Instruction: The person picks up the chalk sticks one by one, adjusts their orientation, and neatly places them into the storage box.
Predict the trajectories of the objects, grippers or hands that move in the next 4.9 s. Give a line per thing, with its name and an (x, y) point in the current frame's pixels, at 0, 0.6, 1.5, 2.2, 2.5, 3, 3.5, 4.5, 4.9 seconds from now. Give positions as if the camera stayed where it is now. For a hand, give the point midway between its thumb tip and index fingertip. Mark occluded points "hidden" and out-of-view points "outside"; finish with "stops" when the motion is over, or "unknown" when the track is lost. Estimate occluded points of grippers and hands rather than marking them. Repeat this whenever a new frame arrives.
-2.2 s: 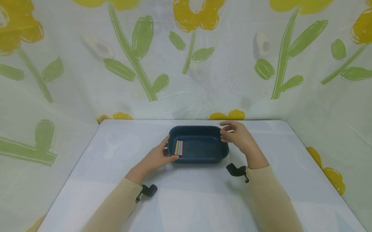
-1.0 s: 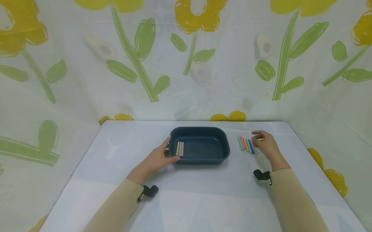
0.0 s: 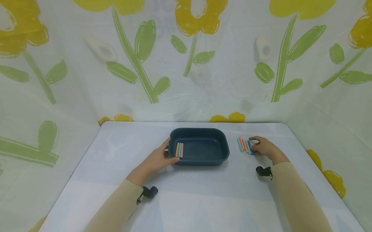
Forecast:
blue chalk stick: (251, 148) (250, 147) (252, 147) (247, 140) (240, 136) (223, 133) (208, 136) (191, 146) (189, 150)
right hand: (250, 145) (250, 146) (251, 144) (245, 136) (239, 132) (221, 130) (206, 132) (190, 144) (188, 148)

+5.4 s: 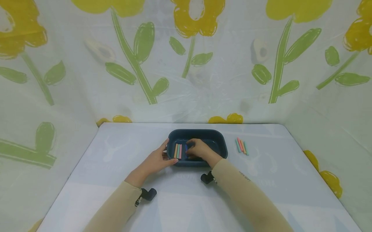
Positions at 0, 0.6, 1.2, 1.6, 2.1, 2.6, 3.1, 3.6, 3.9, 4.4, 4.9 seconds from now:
right hand: (185, 149) (186, 147) (193, 142) (201, 138) (213, 135) (229, 136) (243, 138) (246, 142) (246, 145) stops

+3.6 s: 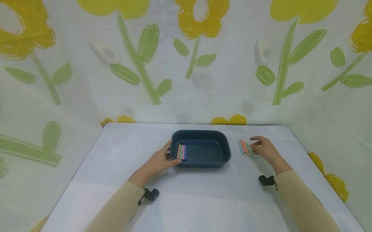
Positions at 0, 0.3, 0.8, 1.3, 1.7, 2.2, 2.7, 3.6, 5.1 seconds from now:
light green chalk stick: (249, 150) (249, 150) (249, 149) (250, 149) (251, 149) (251, 146) (248, 141) (228, 134) (197, 145)
right hand: (250, 143) (250, 146) (248, 149) (249, 149) (250, 148) (250, 144) (247, 138) (226, 131) (195, 143)

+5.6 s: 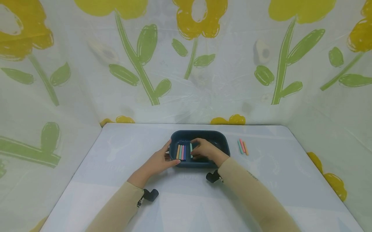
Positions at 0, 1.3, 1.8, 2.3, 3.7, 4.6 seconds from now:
right hand: (189, 149) (189, 150) (194, 145) (203, 140) (240, 135) (247, 142)

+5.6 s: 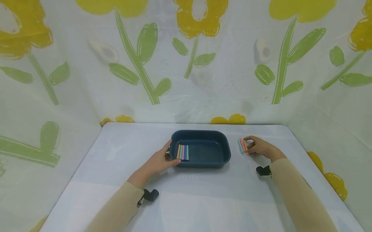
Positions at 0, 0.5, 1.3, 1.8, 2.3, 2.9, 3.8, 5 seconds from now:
pale orange chalk stick: (246, 148) (247, 148) (249, 145) (245, 140) (236, 136) (218, 136) (198, 142) (192, 151)
right hand: (245, 147) (246, 146) (247, 143) (244, 139) (235, 133) (217, 133) (196, 140) (190, 150)

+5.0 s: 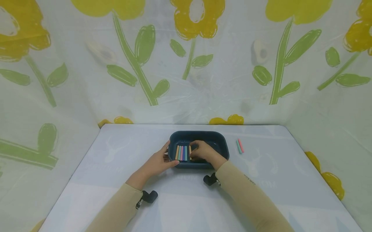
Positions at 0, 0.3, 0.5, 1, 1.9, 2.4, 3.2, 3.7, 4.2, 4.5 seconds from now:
right hand: (188, 151) (188, 151) (189, 151) (190, 150) (205, 139) (221, 135) (242, 137) (241, 139) (240, 143) (240, 143)

